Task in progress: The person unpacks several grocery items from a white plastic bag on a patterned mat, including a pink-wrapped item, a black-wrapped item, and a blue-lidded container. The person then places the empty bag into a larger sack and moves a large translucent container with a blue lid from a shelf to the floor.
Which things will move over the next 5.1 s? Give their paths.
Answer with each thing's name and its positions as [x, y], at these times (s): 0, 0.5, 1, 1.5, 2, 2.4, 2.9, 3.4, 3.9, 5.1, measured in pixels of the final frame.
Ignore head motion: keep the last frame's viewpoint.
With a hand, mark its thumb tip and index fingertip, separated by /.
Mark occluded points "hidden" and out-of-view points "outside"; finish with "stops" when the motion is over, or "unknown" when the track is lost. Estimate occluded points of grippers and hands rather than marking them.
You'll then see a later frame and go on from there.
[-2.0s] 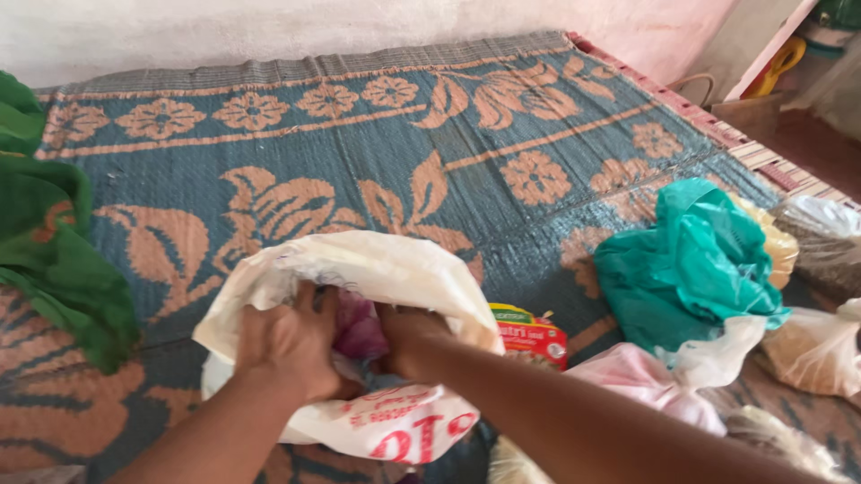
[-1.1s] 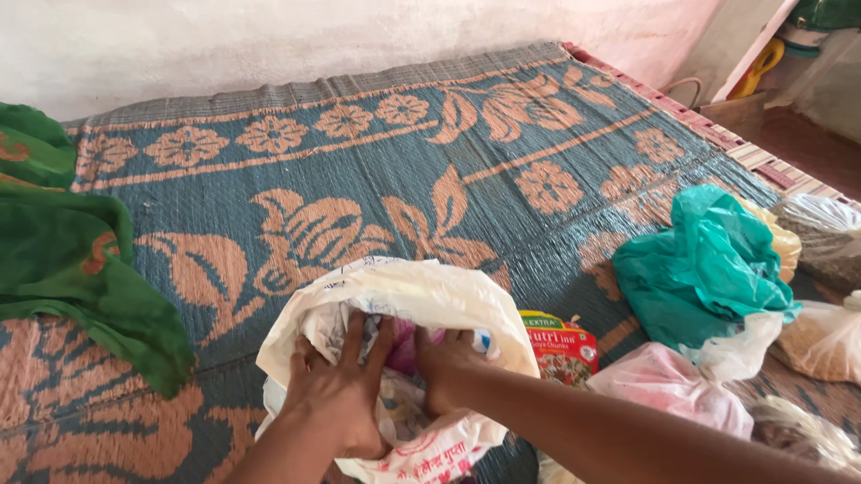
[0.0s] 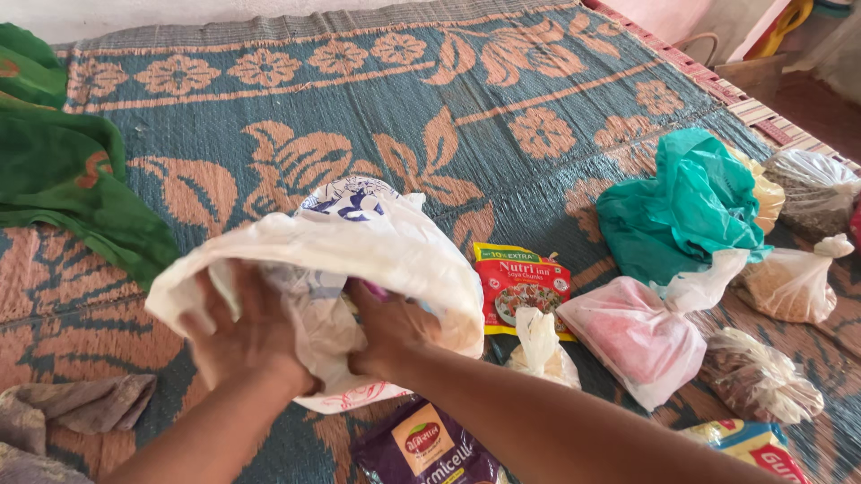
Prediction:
white plastic carrier bag with red print: [336, 282] [375, 293] [351, 290] [377, 293] [376, 293] [372, 295] [381, 300] [366, 290] [347, 232] [356, 288]
clear bag with yellow and blue packet: [327, 329] [344, 324] [361, 319] [354, 319] [362, 312] [361, 338] [332, 344] [379, 269] [429, 284] [593, 364]
left hand: [320, 394]/[259, 259] [305, 335]/[312, 262] [289, 313]/[287, 248] [312, 336]/[326, 251] [337, 356]/[326, 285] [346, 316]/[331, 248] [309, 367]/[318, 283] [311, 342]/[310, 237] [300, 336]/[304, 272] [344, 295]/[408, 234]
right hand: [360, 366]/[352, 281] [354, 382]/[345, 301] [362, 366]/[356, 300] [357, 373]/[359, 340] [347, 339]/[358, 317] [344, 315]/[343, 299] [338, 392]/[344, 309] [386, 253]/[378, 254] [487, 229]/[424, 251] [606, 343]/[618, 289]

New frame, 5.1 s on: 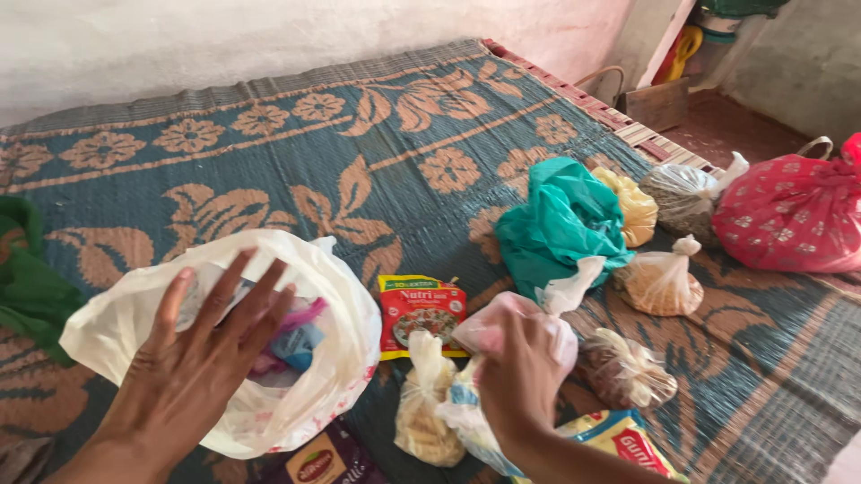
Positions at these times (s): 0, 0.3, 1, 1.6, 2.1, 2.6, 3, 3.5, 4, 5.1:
white plastic carrier bag with red print: [242, 339] [250, 326] [318, 334] [329, 349] [343, 354] [343, 352] [351, 347] [355, 342] [362, 345] [324, 363]
bright pink plastic bag of groceries: [287, 336] [287, 336] [287, 336] [287, 336] [287, 336] [287, 336] [271, 337] hidden hidden [288, 294]
left hand: [235, 346]/[289, 283] [212, 308]/[267, 240] [260, 299]/[264, 259] [227, 283]/[253, 263] [258, 314]/[256, 264] [263, 339]/[254, 274] [248, 353]/[260, 274] [214, 341]/[217, 306] [194, 346]/[219, 301] [236, 390]/[257, 328]
right hand: [495, 361]/[501, 310] [297, 317]/[258, 282] [345, 327]/[313, 272] [304, 364]/[320, 299] [303, 376]/[330, 298] [327, 315]/[323, 332] [296, 354]/[301, 340] [240, 347]/[251, 316] [251, 353]/[254, 329] [319, 299]/[320, 298]

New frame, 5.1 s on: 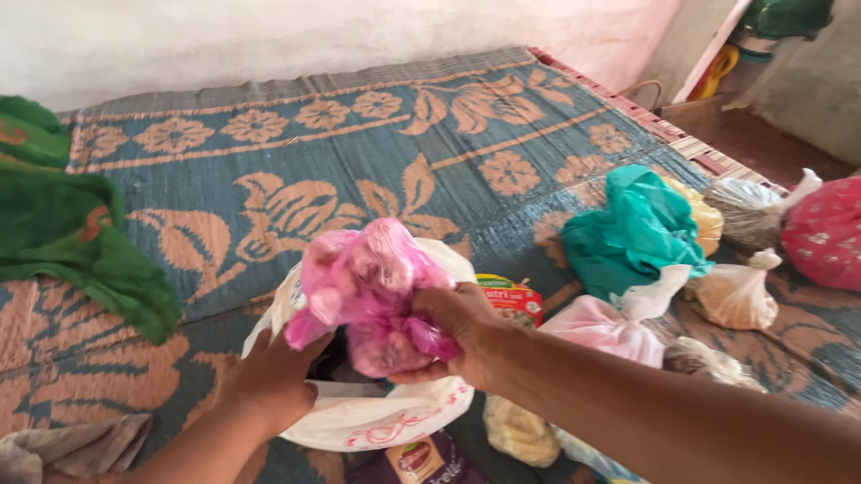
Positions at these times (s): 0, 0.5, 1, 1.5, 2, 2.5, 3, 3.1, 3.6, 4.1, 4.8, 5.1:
white plastic carrier bag with red print: [363, 370] [276, 322] [276, 322] [276, 322] [276, 322] [276, 322] [342, 339] [355, 344] [359, 362] [364, 353] [276, 310] [276, 310]
bright pink plastic bag of groceries: [377, 298] [496, 294] [617, 329] [633, 377] [675, 399] stops
black plastic bag of groceries: [336, 366] [336, 366] [336, 366] [336, 366] [336, 366] [336, 366] [336, 366] [336, 366] [331, 354] [325, 342] [498, 267] [521, 293]
left hand: [303, 394]/[322, 332] [435, 255]/[424, 217] [587, 316]/[537, 282] [627, 383]/[579, 334] [550, 300]/[556, 257] [356, 353]/[402, 309] [274, 356]/[278, 261] [263, 342]/[284, 255] [273, 310]/[258, 314] [293, 317]/[272, 307] [385, 221]/[357, 226] [532, 245]/[486, 222]
right hand: [404, 305]/[398, 304] [518, 309]/[504, 306] [627, 308]/[615, 296] [635, 380]/[618, 354] [648, 319]/[634, 283] [419, 377]/[401, 349] [366, 332]/[344, 317] [328, 355]/[312, 341] [261, 329]/[277, 326] [300, 336]/[320, 301] [510, 244]/[502, 262] [519, 284]/[512, 284]

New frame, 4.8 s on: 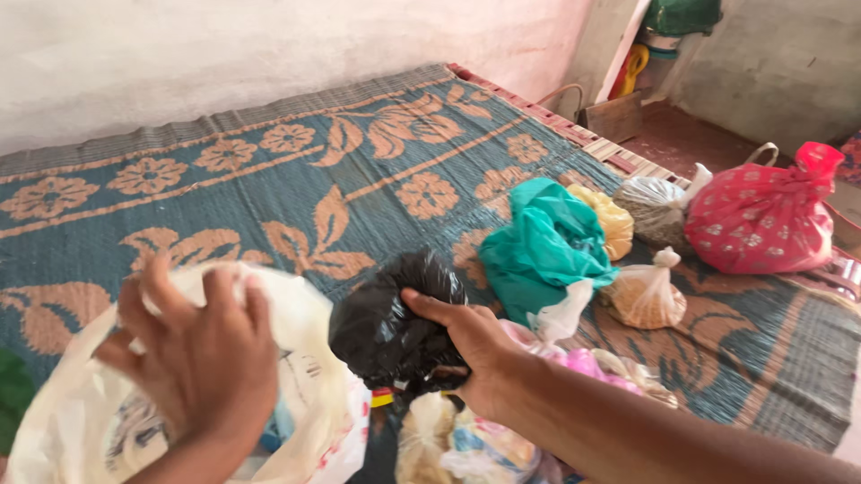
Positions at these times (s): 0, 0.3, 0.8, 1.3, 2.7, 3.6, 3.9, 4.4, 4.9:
white plastic carrier bag with red print: [202, 383] [202, 383] [202, 383] [202, 383] [202, 383] [292, 396] [292, 397] [276, 378] [280, 404]
black plastic bag of groceries: [400, 323] [429, 348] [537, 352] [637, 367] [675, 371] stops
knotted white bag of grain: hidden hidden hidden hidden hidden hidden [177, 415] [177, 415] [190, 474]
left hand: [258, 293]/[230, 299] [431, 295]/[389, 270] [518, 328]/[493, 310] [600, 357]/[588, 360] [301, 414]/[356, 347] [154, 401]/[216, 354] [167, 426]/[196, 366] [155, 392]/[203, 336] [151, 421]/[172, 392]
right hand: [409, 295]/[405, 315] [423, 339]/[420, 338] [567, 314]/[548, 306] [682, 384]/[690, 320] [378, 452]/[351, 400] [231, 438]/[206, 396] [234, 430]/[210, 368] [220, 416]/[214, 396] outside

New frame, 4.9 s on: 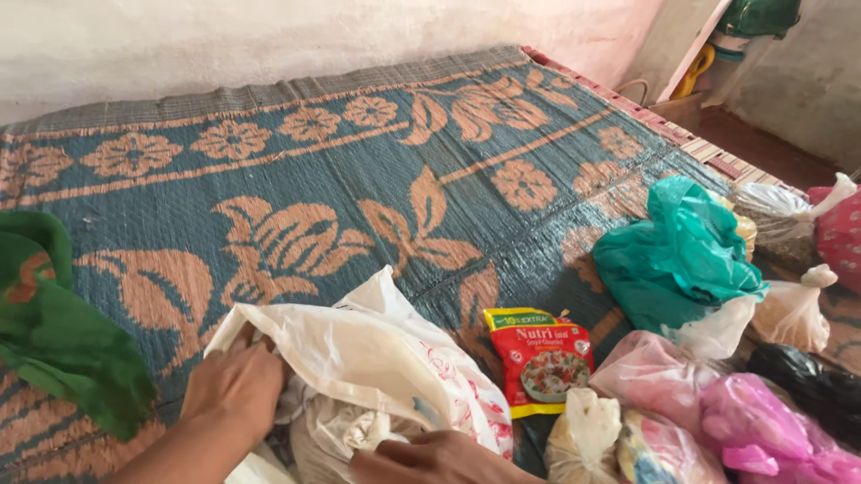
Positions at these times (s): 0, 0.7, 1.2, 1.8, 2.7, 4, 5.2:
white plastic carrier bag with red print: [361, 376] [323, 393] [309, 383] [298, 335] [387, 426] [334, 388] [374, 383]
knotted white bag of grain: [343, 441] [334, 464] outside outside outside hidden hidden
blue and white packet: hidden hidden hidden hidden [408, 406] [408, 406] [378, 413]
left hand: [262, 382]/[276, 355] [277, 459]/[285, 363] [297, 423]/[298, 352] outside/[315, 451] outside [339, 350]/[336, 297] [338, 341]/[336, 311]
right hand: outside/[385, 478] [373, 432]/[354, 407] [393, 453]/[408, 397] [492, 428]/[500, 394] outside [459, 395]/[449, 377] [411, 469]/[360, 383]

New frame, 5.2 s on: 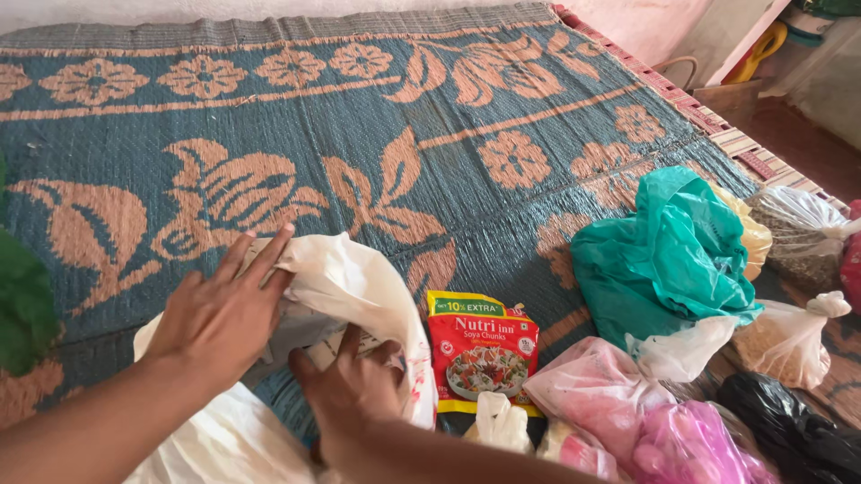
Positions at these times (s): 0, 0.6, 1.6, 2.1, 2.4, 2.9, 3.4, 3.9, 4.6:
white plastic carrier bag with red print: [303, 356] [301, 319] [337, 206] [209, 211] [183, 272] [184, 326] [218, 308] [332, 303] [322, 283]
blue and white packet: [299, 390] [327, 326] [331, 345] [344, 394] [381, 401] [381, 401] [381, 401] hidden hidden
left hand: [273, 305]/[280, 271] [253, 442]/[255, 397] [214, 310]/[228, 254] [129, 241]/[112, 188] [59, 309]/[70, 303] [155, 383]/[57, 302] [113, 388]/[152, 258] [168, 306]/[196, 148] [201, 289]/[225, 155]
right hand: [332, 452]/[297, 352] [349, 305]/[359, 282] [387, 263]/[371, 268] [403, 417]/[382, 396] [308, 360]/[284, 354] [231, 470]/[194, 434] [232, 364]/[230, 311] [349, 397]/[365, 304] [327, 328]/[320, 287]

